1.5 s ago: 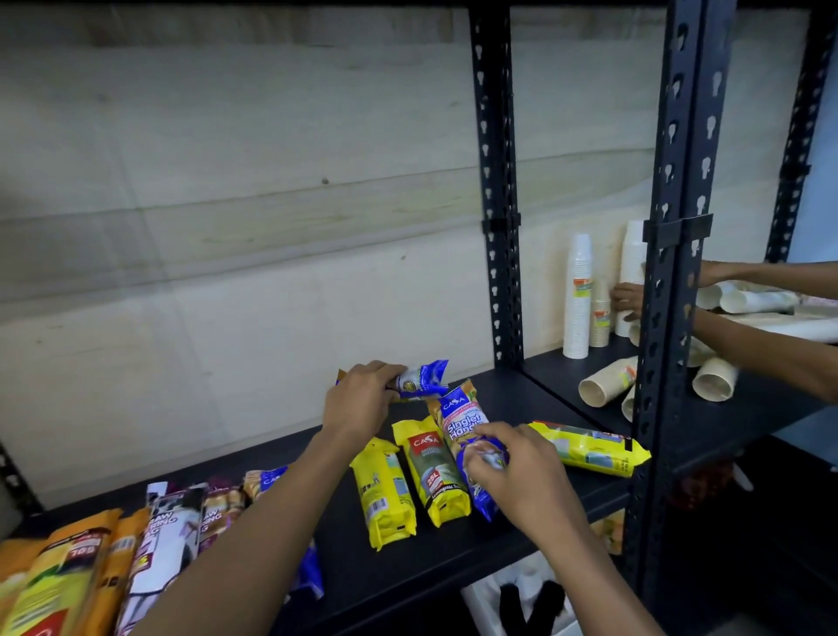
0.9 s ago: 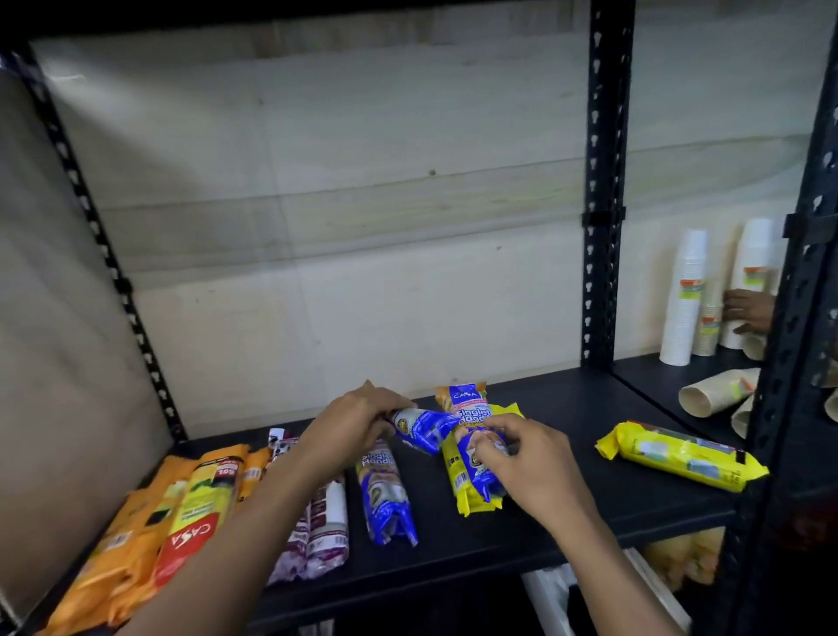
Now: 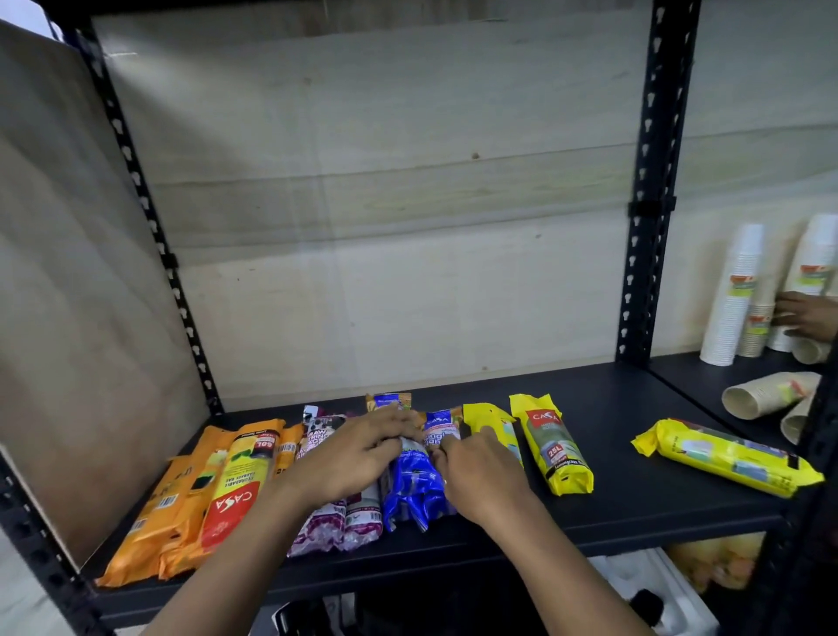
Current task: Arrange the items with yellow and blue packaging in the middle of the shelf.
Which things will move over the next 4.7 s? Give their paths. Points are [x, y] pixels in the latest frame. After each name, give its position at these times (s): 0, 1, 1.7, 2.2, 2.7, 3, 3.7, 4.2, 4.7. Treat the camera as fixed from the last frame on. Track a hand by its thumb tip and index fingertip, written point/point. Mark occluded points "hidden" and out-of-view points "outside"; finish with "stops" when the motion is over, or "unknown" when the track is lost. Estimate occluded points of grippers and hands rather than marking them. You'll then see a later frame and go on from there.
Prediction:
blue and gold packet: [406, 456] [398, 420] [413, 448] stops
yellow Casa packet: [553, 445] [532, 421] [558, 444] stops
yellow Casa packet: [727, 458] [727, 458] [714, 451] [657, 443] [592, 433] [598, 443] stops
left hand: [398, 436]/[426, 432] [474, 434]/[478, 427] [583, 490]/[565, 427] [570, 475]/[561, 430] [575, 479]/[561, 432] [579, 486]/[562, 432] [544, 489]/[527, 432] [525, 521]/[528, 477] [520, 441]/[525, 435]
right hand: [443, 449]/[449, 440] [507, 421]/[502, 424] [712, 465]/[693, 415] [661, 462]/[652, 413] [598, 465]/[601, 437] [601, 459]/[603, 432] [593, 473]/[593, 434] [576, 467]/[576, 432] [571, 473]/[569, 428]

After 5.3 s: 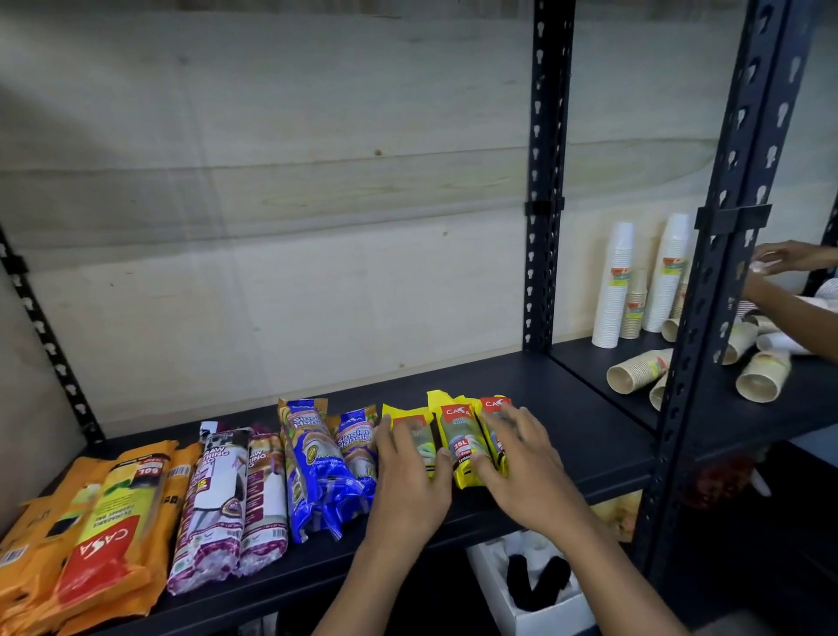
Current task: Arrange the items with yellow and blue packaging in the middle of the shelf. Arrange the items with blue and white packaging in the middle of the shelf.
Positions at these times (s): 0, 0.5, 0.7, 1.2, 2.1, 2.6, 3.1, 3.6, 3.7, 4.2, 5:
blue and gold packet: [316, 458] [316, 458] [316, 458] [316, 458] [316, 458] [316, 458] [316, 458] [318, 454] [320, 452] [389, 436] [395, 447]
blue and gold packet: [359, 454] [359, 454] [359, 454] [359, 454] [359, 454] [359, 454] [359, 454] [359, 454] [359, 454] [359, 454] [349, 468]
blue and gold packet: [297, 489] [297, 489] [297, 489] [297, 489] [297, 489] [297, 489] [297, 489] [277, 471] [280, 472] [303, 480] [306, 464]
yellow Casa packet: [416, 443] [420, 442] [421, 442] [446, 446] [481, 442] [483, 447] [489, 455] stops
yellow Casa packet: [461, 439] [462, 435] [465, 438] [490, 443] [523, 436] stops
yellow Casa packet: [499, 430] [500, 428] [498, 428] [521, 430] [552, 423] [554, 426] [564, 434] stops
left hand: [447, 446]/[421, 424] [474, 466]/[465, 423] [470, 494]/[467, 426] [509, 498]/[497, 437] [543, 485]/[534, 429] [544, 502]/[514, 433] [355, 475]/[345, 427] [345, 512]/[292, 430] [354, 515]/[293, 433] [359, 524]/[331, 452] [353, 524]/[346, 441]
right hand: [475, 452]/[483, 407] [476, 471]/[482, 392] [473, 471]/[477, 409] [503, 483]/[492, 415] [545, 468]/[530, 410] [544, 439]/[523, 401] [389, 454]/[383, 421] [313, 481]/[304, 431] [317, 477]/[308, 435] [386, 475]/[379, 434] [354, 517]/[346, 435]

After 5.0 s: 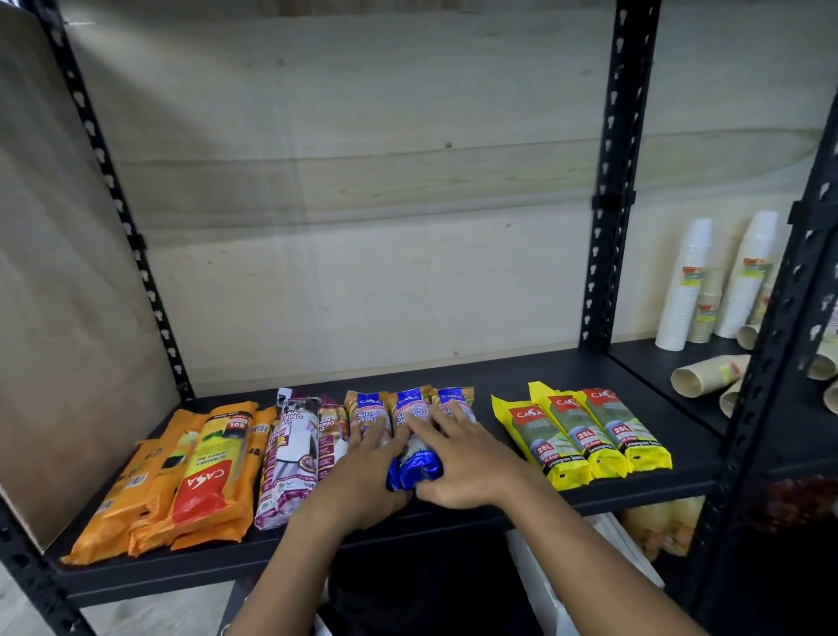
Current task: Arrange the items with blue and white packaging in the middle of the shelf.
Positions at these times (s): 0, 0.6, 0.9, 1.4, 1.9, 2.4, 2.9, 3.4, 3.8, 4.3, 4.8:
blue and gold packet: [457, 422] [476, 429] [488, 431] [494, 427] [494, 426] [491, 423] [484, 459] stops
blue and gold packet: [415, 437] [438, 451] [457, 454] stops
blue and gold packet: [375, 430] [395, 445] [412, 447] [417, 452] [418, 453] [420, 454] [413, 459] [403, 456] stops
white and purple packet: [289, 460] [289, 460] [289, 460] [289, 460] [289, 460] [289, 460] [289, 460] [289, 460] [291, 452] [358, 420] [359, 451]
left hand: [412, 490]/[408, 415] [434, 497]/[434, 435] [456, 501]/[455, 442] [467, 514]/[454, 447] [465, 512]/[453, 454] [469, 508]/[454, 450] [440, 499]/[430, 441] [295, 509]/[280, 433] [282, 530]/[276, 474] [292, 536]/[280, 486] [293, 536]/[294, 492]
right hand: [415, 483]/[409, 409] [437, 493]/[440, 422] [464, 503]/[457, 425] [466, 504]/[455, 420] [460, 504]/[454, 423] [462, 503]/[455, 423] [442, 486]/[419, 422] [314, 498]/[306, 427] [291, 504]/[281, 447] [377, 447]/[371, 428] [367, 504]/[366, 472]

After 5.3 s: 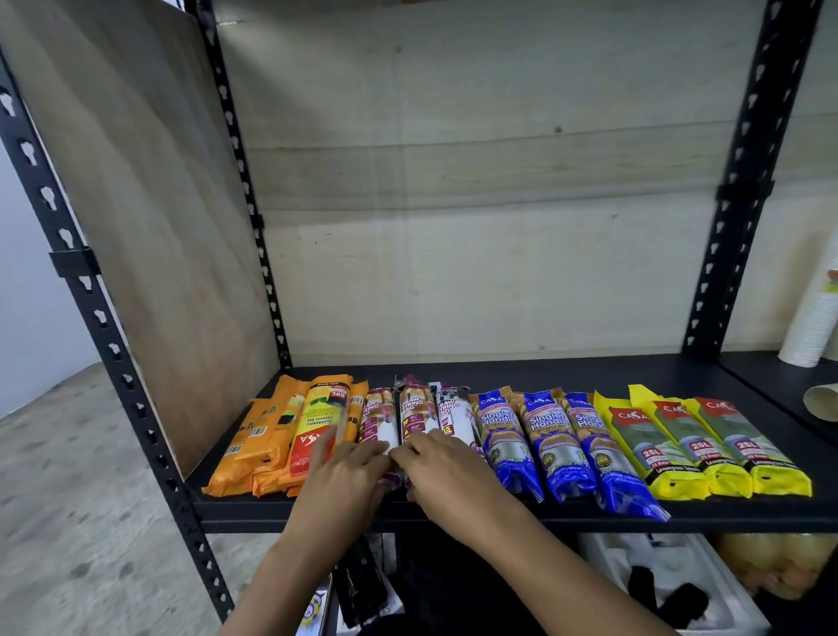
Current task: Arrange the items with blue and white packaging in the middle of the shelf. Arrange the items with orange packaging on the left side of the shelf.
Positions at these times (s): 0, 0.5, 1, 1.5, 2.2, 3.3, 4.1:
white and purple packet: [457, 420] [457, 420] [457, 420] [455, 415] [459, 426] [448, 435] [448, 435]
white and purple packet: [418, 422] [415, 414] [415, 434] [418, 436] [419, 440] [412, 488] [412, 488]
left hand: [382, 501]/[388, 473] [375, 477]/[361, 473] [360, 485]/[367, 473] [391, 503]/[401, 421] [393, 502]/[414, 457] [325, 477]/[341, 425] [266, 471]/[283, 423]
right hand: [414, 477]/[394, 442] [416, 460]/[393, 432] [432, 483]/[428, 472] [411, 493]/[414, 408] [417, 504]/[424, 423] [357, 466]/[377, 411] [299, 463]/[309, 419]

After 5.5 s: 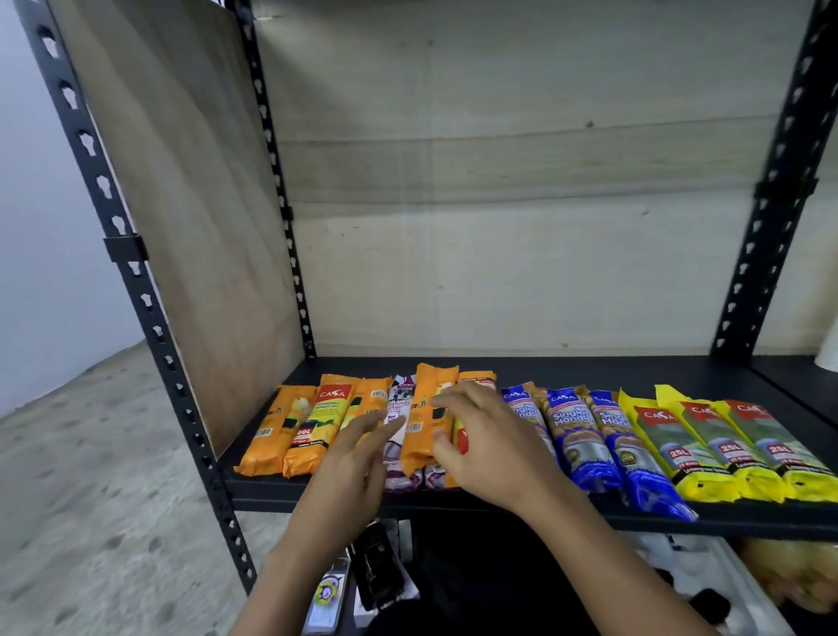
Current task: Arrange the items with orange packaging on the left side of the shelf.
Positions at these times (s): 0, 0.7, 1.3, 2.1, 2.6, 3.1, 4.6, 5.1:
orange Casa packet: [429, 417] [405, 411] stops
orange Casa packet: [276, 430] [276, 430] [276, 430] [276, 430] [276, 430] [277, 419] [272, 415] [278, 412]
orange Casa packet: [321, 424] [315, 421] [307, 429] [301, 424] [301, 425] [306, 420] [304, 425] [301, 426]
orange Casa packet: [367, 409] [339, 416] [285, 399] [340, 410] [330, 429] [334, 408] [337, 412] [337, 414]
left hand: [379, 454]/[402, 417] [300, 494]/[325, 454] [310, 494]/[316, 445] [306, 487]/[316, 446] [287, 499]/[313, 443] [263, 509]/[286, 435] [302, 459]/[306, 424] [308, 489]/[315, 428]
right hand: [436, 426]/[429, 394] [344, 475]/[337, 437] [330, 385]/[329, 374] [365, 367]/[377, 359] [339, 387]/[341, 365] [282, 492]/[286, 422] [321, 476]/[333, 415] [327, 485]/[333, 421]

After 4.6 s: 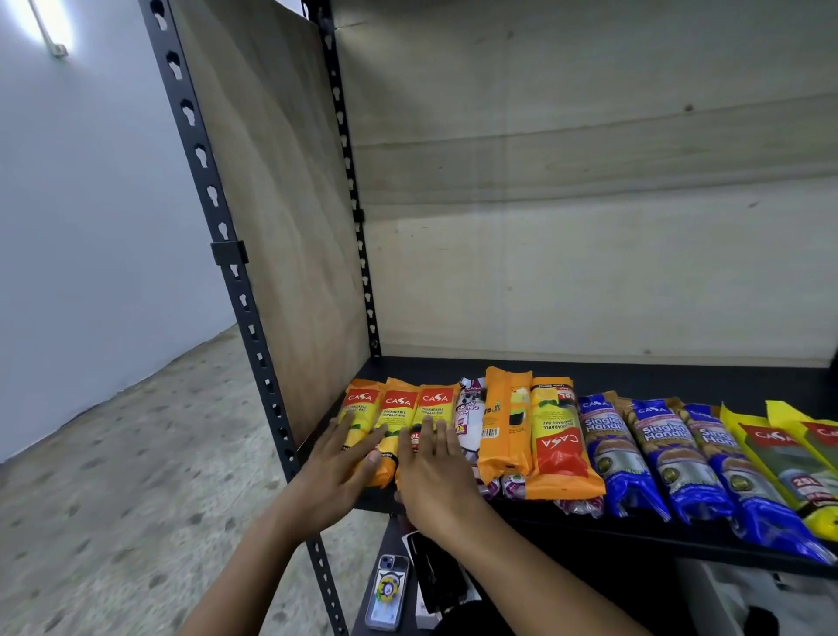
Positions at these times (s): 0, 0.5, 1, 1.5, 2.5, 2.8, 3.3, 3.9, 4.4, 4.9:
orange Casa packet: [559, 438] [559, 438] [559, 438] [555, 437] [530, 438] [495, 441] [478, 436] [447, 430] [427, 433] [425, 434]
orange Casa packet: [507, 424] [507, 424] [507, 424] [518, 431] [436, 391] [382, 401] [388, 401] [345, 424] [354, 431] [357, 422]
orange Casa packet: [357, 414] [365, 412] [361, 413] [356, 466] [356, 466] [356, 466] [356, 466] hidden hidden hidden
orange Casa packet: [392, 426] [390, 428] [390, 428] [390, 449] stops
orange Casa packet: [433, 417] [432, 419] [424, 428] [450, 461] [450, 461] [450, 461] [450, 461] [450, 461] hidden hidden
left hand: [381, 458]/[382, 423] [386, 488]/[390, 428] [400, 492]/[395, 425] [508, 490]/[499, 421] [404, 382]/[388, 366] [340, 336]/[320, 331] [338, 382]/[324, 382] [335, 440]/[304, 455] [362, 453]/[335, 480] [382, 449]/[367, 411]
right hand: [397, 476]/[408, 416] [403, 485]/[407, 422] [409, 458]/[415, 405] [525, 446]/[532, 389] [515, 463]/[523, 426] [484, 468]/[486, 430] [465, 462]/[476, 429] [433, 455]/[446, 422] [404, 459]/[419, 424] [452, 424]/[398, 408]

